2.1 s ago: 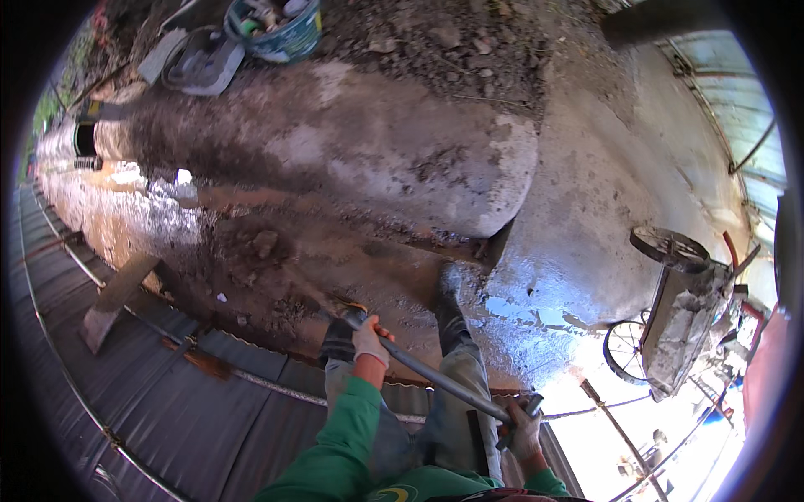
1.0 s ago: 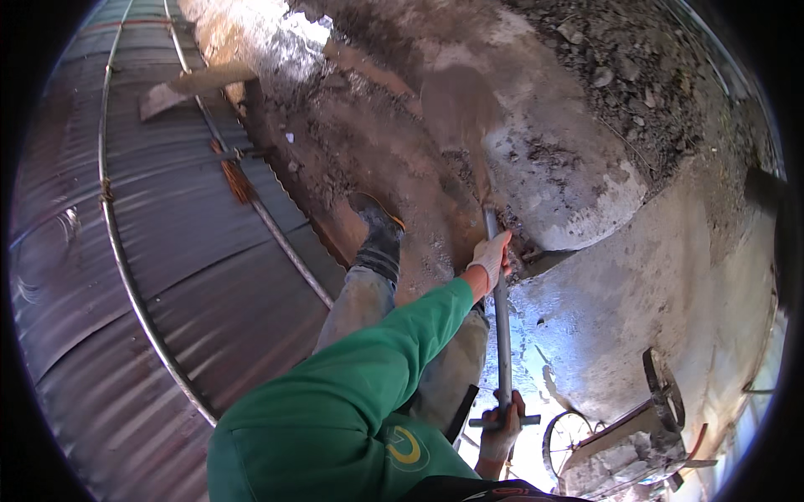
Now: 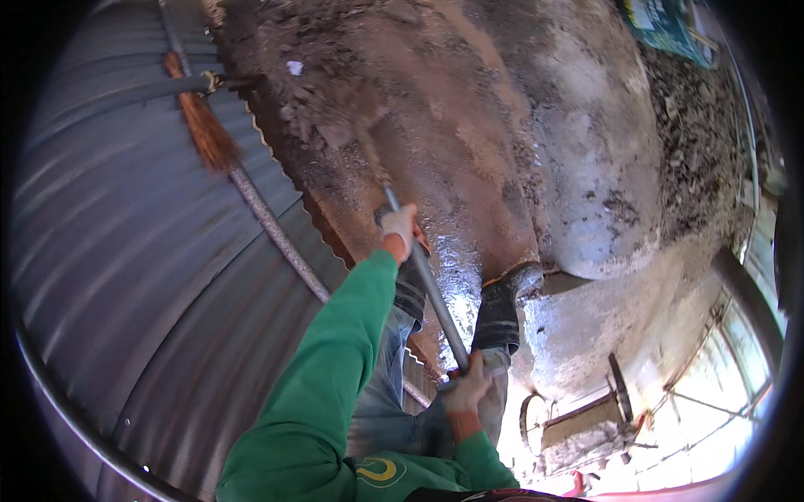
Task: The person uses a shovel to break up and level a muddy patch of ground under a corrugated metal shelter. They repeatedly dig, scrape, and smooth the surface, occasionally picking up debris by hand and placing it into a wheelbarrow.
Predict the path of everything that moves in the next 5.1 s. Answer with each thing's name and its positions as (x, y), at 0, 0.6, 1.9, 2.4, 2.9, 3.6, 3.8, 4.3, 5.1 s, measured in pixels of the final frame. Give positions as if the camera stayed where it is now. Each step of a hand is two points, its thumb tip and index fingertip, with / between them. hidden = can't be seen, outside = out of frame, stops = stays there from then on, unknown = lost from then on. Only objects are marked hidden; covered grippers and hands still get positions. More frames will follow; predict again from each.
metal shovel with T-handle: (393, 202) (411, 184) (553, 308) (553, 283) (415, 35) (439, 110) (546, 236) (667, 265) (536, 310)
left hand: (415, 207)/(416, 218) (430, 187)/(422, 199) (560, 312)/(558, 320) (570, 295)/(568, 303) (432, 55)/(430, 63) (437, 132)/(431, 145) (548, 259)/(541, 262) (664, 319)/(660, 303) (548, 316)/(547, 325)
right hand: (476, 351)/(470, 355) (497, 357)/(489, 359) (568, 431)/(559, 432) (594, 425)/(584, 431) (531, 178)/(526, 195) (535, 326)/(522, 332) (561, 404)/(550, 407) (583, 397)/(577, 395) (561, 441)/(551, 443)

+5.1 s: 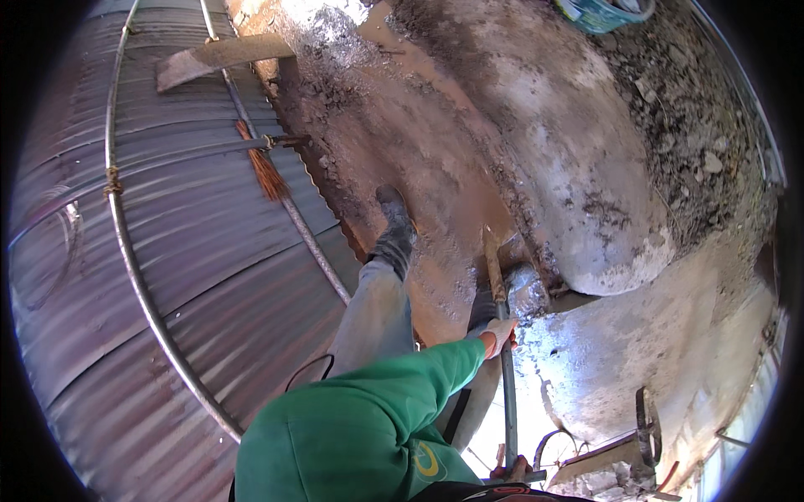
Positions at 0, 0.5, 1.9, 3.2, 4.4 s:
metal shovel with T-handle: (502, 311) (401, 182) (601, 251) (433, 293) (402, 184)
left hand: (517, 319)/(514, 327) (425, 191)/(426, 199) (603, 284)/(593, 270) (462, 275)/(467, 281) (420, 170)/(429, 172)
right hand: (526, 456)/(518, 458) (456, 313)/(452, 319) (539, 420)/(526, 415) (534, 256)/(542, 250) (504, 93)/(512, 90)

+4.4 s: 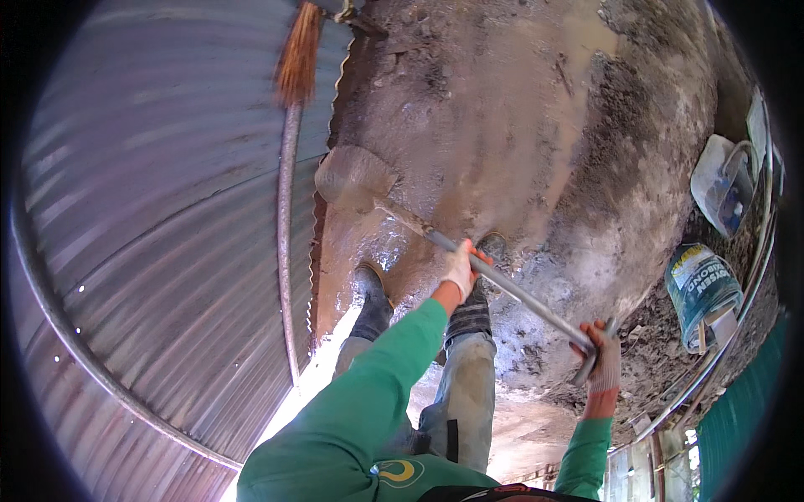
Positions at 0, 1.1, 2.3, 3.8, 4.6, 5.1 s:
metal shovel with T-handle: (445, 242) (463, 300) (386, 352) (457, 342) (498, 322) (525, 296)
left hand: (470, 239)/(474, 249) (478, 289)/(484, 293) (414, 329)/(420, 331) (466, 318)/(472, 317) (519, 315)/(518, 314) (551, 300)/(546, 300)
right hand: (595, 328)/(599, 324) (604, 290)/(604, 294) (498, 352)/(507, 349) (551, 303)/(556, 292) (611, 367)/(612, 366) (622, 368)/(620, 367)

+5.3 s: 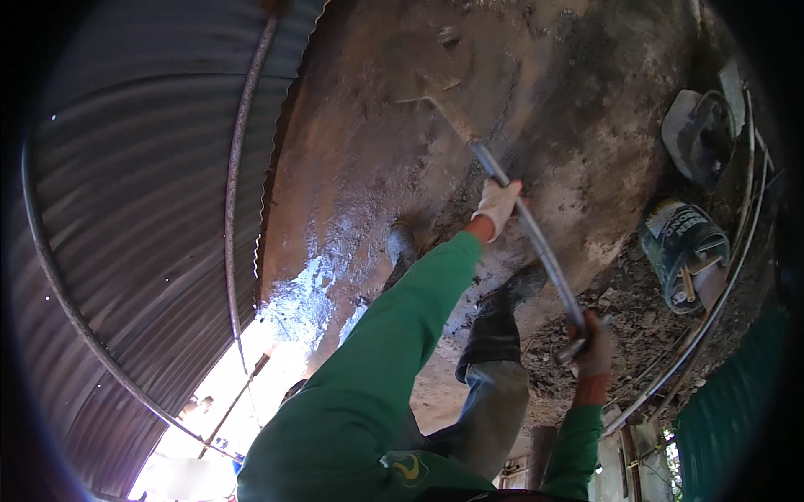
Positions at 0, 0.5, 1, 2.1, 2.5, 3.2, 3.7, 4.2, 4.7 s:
metal shovel with T-handle: (487, 161) (391, 262) (449, 146) (421, 84) (397, 204) (402, 22) (398, 7) (379, 248) (446, 321)
left hand: (515, 189)/(506, 190) (415, 258)/(419, 262) (479, 174)/(476, 180) (450, 111)/(447, 120) (406, 245)/(397, 253) (405, 50)/(400, 53) (402, 31)/(394, 35) (371, 275)/(369, 268) (432, 344)/(427, 339)
right hand: (588, 316)/(587, 315) (529, 298)/(531, 298) (553, 319)/(551, 319) (544, 275)/(541, 280) (368, 428)/(354, 431) (353, 162)/(340, 164) (370, 179)/(360, 181) (296, 382)/(288, 374) (337, 414)/(332, 409)

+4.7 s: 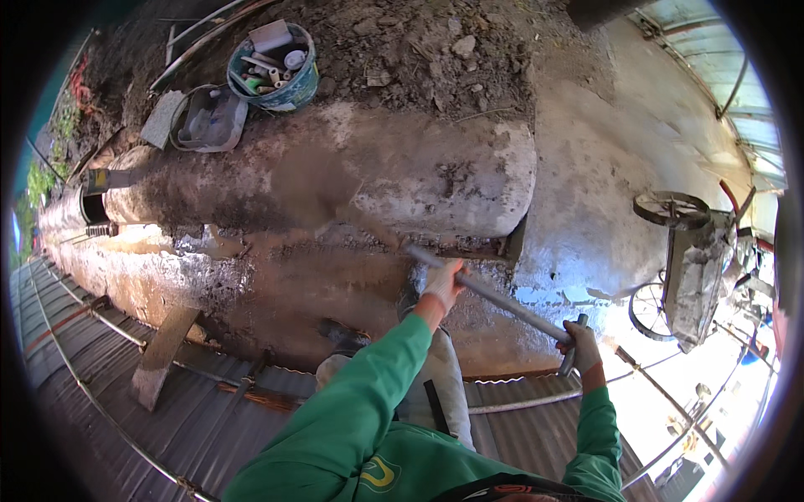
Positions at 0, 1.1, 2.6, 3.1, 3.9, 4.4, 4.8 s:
metal shovel with T-handle: (425, 257) (292, 279) (414, 251) (345, 266) (240, 270) (215, 265) (265, 266)
left hand: (456, 256)/(454, 262) (310, 275)/(314, 279) (442, 279)/(434, 278) (371, 266)/(373, 275) (257, 271)/(261, 278) (238, 263)/(240, 271) (290, 269)/(294, 273)
right hand: (566, 325)/(562, 331) (364, 327)/(364, 334) (493, 390)/(484, 394) (440, 403)/(452, 389) (290, 406)/(283, 387) (272, 367)/(264, 355) (321, 399)/(313, 377)

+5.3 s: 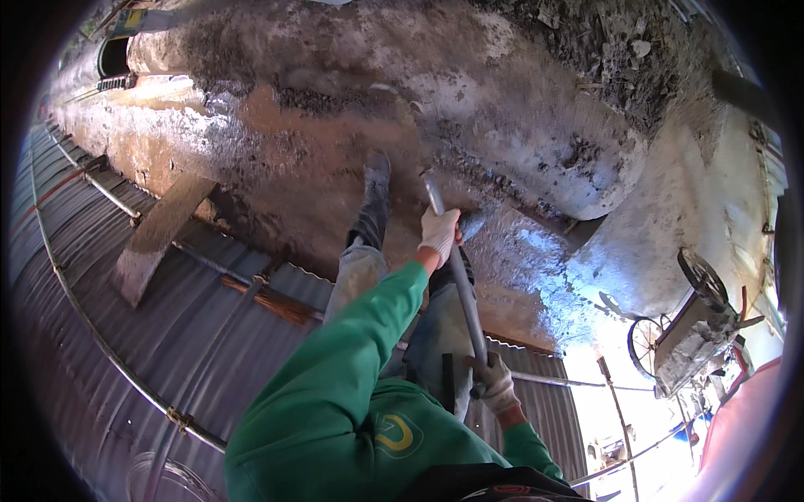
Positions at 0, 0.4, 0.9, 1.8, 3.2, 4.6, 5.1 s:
metal shovel with T-handle: (435, 197) (424, 204) (431, 199) (520, 270) (442, 243) (315, 41) (254, 48)
left hand: (458, 211)/(451, 213) (450, 216)/(442, 218) (453, 209)/(447, 213) (522, 273)/(506, 282) (443, 211)/(432, 231) (342, 21)/(350, 23) (281, 33)/(289, 29)
right hand: (473, 379)/(468, 364) (479, 365)/(471, 351) (473, 368)/(472, 341) (467, 416)/(481, 401) (479, 394)/(491, 377) (511, 3)/(515, 9) outside

